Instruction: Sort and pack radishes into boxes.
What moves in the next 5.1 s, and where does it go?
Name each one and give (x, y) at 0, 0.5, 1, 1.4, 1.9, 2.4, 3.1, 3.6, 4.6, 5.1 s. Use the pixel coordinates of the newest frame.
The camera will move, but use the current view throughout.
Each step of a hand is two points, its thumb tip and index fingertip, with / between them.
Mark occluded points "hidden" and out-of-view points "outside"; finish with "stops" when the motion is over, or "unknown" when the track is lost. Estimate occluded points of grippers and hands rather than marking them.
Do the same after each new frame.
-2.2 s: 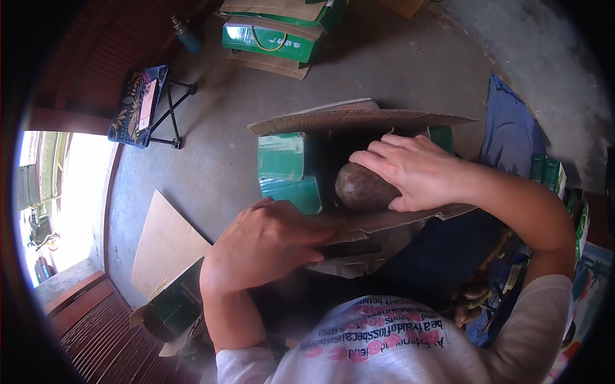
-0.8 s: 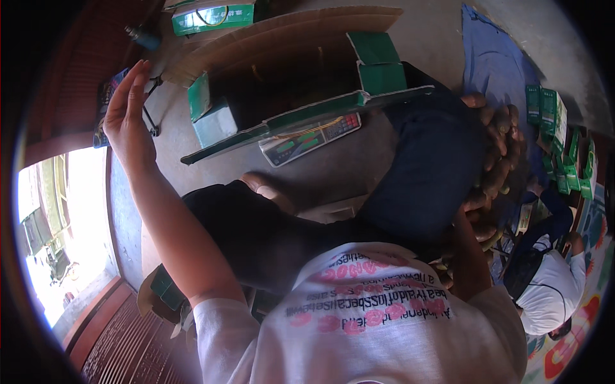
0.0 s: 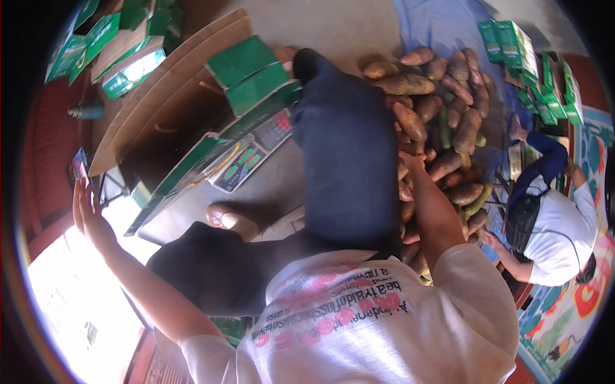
plump brown radish: hidden hidden (461, 10) (148, 159) hidden hidden hidden hidden hidden hidden
tapered reddish-brown radish: (409, 121) (409, 121) (409, 121) (409, 121) (409, 121) (409, 121) (409, 121) (404, 119) (403, 118) (431, 120)
left hand: (79, 197)/(79, 183) (110, 166)/(109, 155) (154, 205)/(152, 189) (162, 245)/(164, 225) (156, 241)/(157, 224) (121, 212)/(118, 194) (77, 199)/(75, 187) (87, 214)/(84, 207) (95, 230)/(91, 227) (81, 201)/(79, 187)
right hand: (396, 152)/(421, 155) (445, 151)/(463, 152) (469, 12)/outside (171, 165)/(130, 144) (198, 148)/(177, 131) (423, 23)/(423, 3) (391, 194)/(391, 187) (412, 135)/(420, 128) (401, 138)/(420, 123) (434, 130)/(431, 128)

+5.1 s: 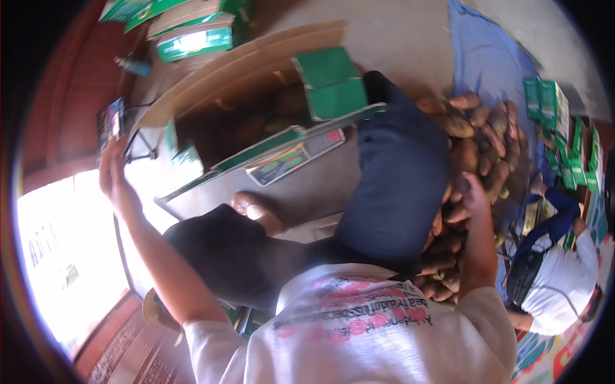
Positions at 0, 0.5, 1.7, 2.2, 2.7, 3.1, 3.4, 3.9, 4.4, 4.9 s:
tapered reddish-brown radish: (465, 163) (429, 24) hidden hidden hidden hidden hidden hidden hidden hidden
left hand: (114, 153)/(115, 138) (215, 221)/(221, 201) (123, 159)/(124, 144) (114, 153)/(115, 140) (114, 160)/(115, 147) (121, 161)/(120, 150) (126, 169)/(124, 160) (123, 172)/(120, 164) (120, 174)/(118, 165) (125, 188)/(125, 185)
right hand: (466, 173)/(463, 171) (452, 56)/outside (495, 110)/(496, 96) (448, 209)/(448, 204) (464, 200)/(466, 194) (429, 213)/(433, 204) (429, 201)/(434, 193) (429, 189)/(433, 179) (414, 209)/(428, 197) (449, 183)/(459, 171)

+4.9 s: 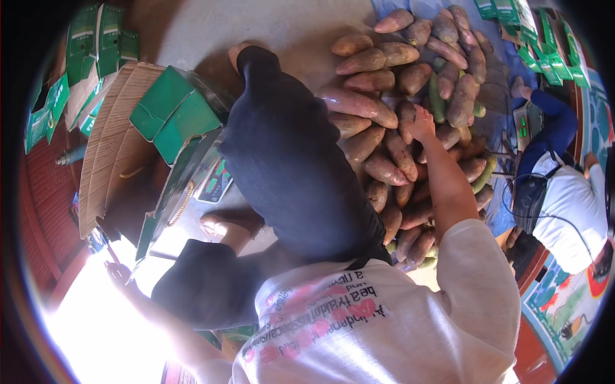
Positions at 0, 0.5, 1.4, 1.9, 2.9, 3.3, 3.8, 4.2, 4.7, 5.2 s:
long purplish-brown radish: (462, 101) (467, 95) (404, 85) (175, 12) hidden hidden hidden hidden hidden hidden
open green cardboard box with rope handles: (156, 154) (156, 154) (156, 154) (156, 154) (166, 166) (162, 159) stops
left hand: (115, 262)/(114, 259) (118, 264)/(116, 261) (102, 254)/(98, 247) (87, 232)/(79, 230) (141, 278)/(138, 272) (85, 261)/(82, 250) (85, 263)/(81, 253) (83, 261)/(79, 252) (89, 292)/(81, 286) outside/(240, 383)
right hand: (410, 122)/(418, 104) (453, 105)/(480, 119) (432, 100)/(422, 97) unknown

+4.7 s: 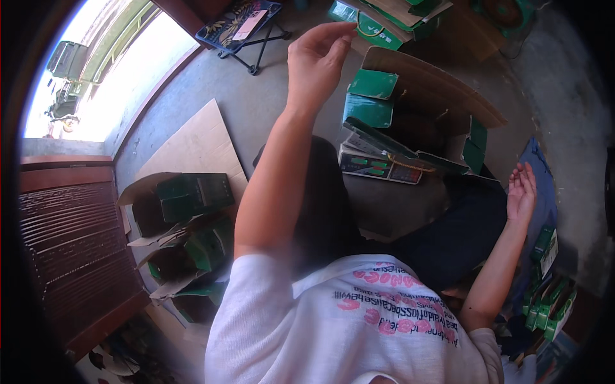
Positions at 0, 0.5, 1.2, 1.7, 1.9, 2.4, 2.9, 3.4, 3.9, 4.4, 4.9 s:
open green cardboard box: (197, 302) (197, 302) (218, 300) (248, 323) (252, 328) (246, 327) stops
open green cardboard box: (190, 256) (190, 256) (190, 256) (190, 256) (190, 256) (191, 256) (212, 281) (227, 302) stops
open green cardboard box: (183, 200) (183, 200) (183, 200) (183, 200) (183, 200) (183, 200) (183, 200) (183, 200) (182, 197) (187, 210) (210, 260)
left hand: (346, 36)/(352, 24) (143, 303)/(145, 286) (224, 340)/(226, 329) (255, 369)/(257, 358) (258, 377)/(252, 362) (185, 292)/(184, 280) (207, 326)/(212, 317) (207, 332)/(203, 323) (160, 241)/(160, 232) (170, 257)/(173, 253) (192, 312)/(193, 302)
right hand: (525, 174)/(527, 161) (529, 168)/(527, 155) (530, 158)/(526, 147) (524, 157)/(518, 145) (523, 155)/(517, 144) (527, 161)/(523, 150) (524, 161)/(518, 149) (521, 161)/(515, 150) (526, 166)/(523, 155) (523, 164)/(519, 152) (515, 158)/(508, 147)

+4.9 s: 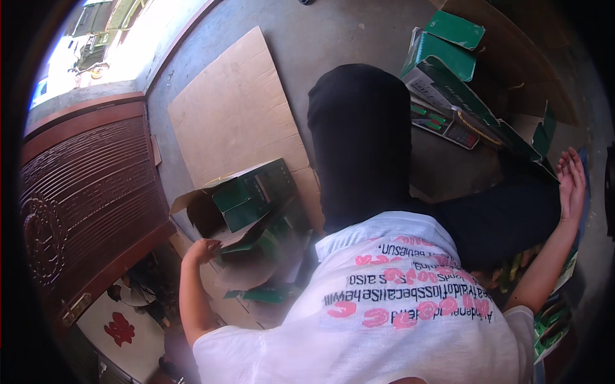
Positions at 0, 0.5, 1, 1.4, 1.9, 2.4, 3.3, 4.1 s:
open green cardboard box with rope handles: (480, 91) (480, 91) (489, 89) (486, 78) (330, 4) (208, 142) (208, 158) (208, 158)
open green cardboard box: (238, 200) (206, 208) stops
left hand: (213, 255)/(216, 244) (436, 17)/outside (483, 22)/(482, 15) (462, 9)/(459, 3) (224, 5)/(217, 7) (153, 140)/(150, 142) outside outside
right hand: (572, 159)/(568, 145) (555, 185)/(571, 165) (529, 169)/(536, 149) (543, 155)/(543, 153) (418, 17)/(411, 21) (228, 168)/(229, 165) (485, 16)/(481, 3) unknown

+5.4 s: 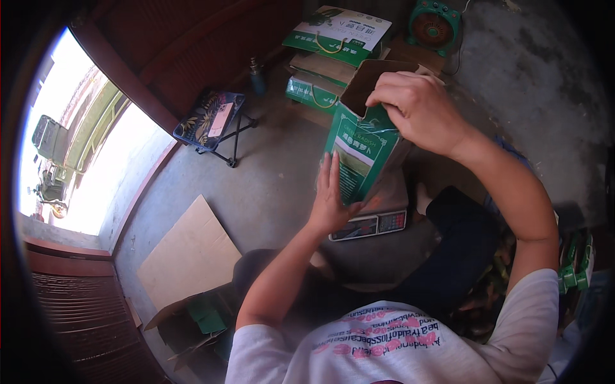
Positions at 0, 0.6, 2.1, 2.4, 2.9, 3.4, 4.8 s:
green and white cardboard box: (375, 134) (378, 177) (380, 170) (380, 170) (380, 170) (380, 170) (384, 174)
long green radish: hidden hidden (498, 323) (498, 323) (498, 323) (498, 323) (543, 208)
left hand: (360, 204)/(333, 152) (331, 205)/(326, 192) (268, 157)/(267, 140) (239, 154)/(234, 134) (211, 165)/(206, 160) (231, 156)/(229, 148) (423, 184)/(420, 171)
right hand: (389, 105)/(376, 103) (308, 202)/(294, 179) (440, 304)/(437, 304) (450, 307)/(450, 306) (462, 299)/(460, 306) (467, 297)/(467, 309) (542, 244)/(535, 230)

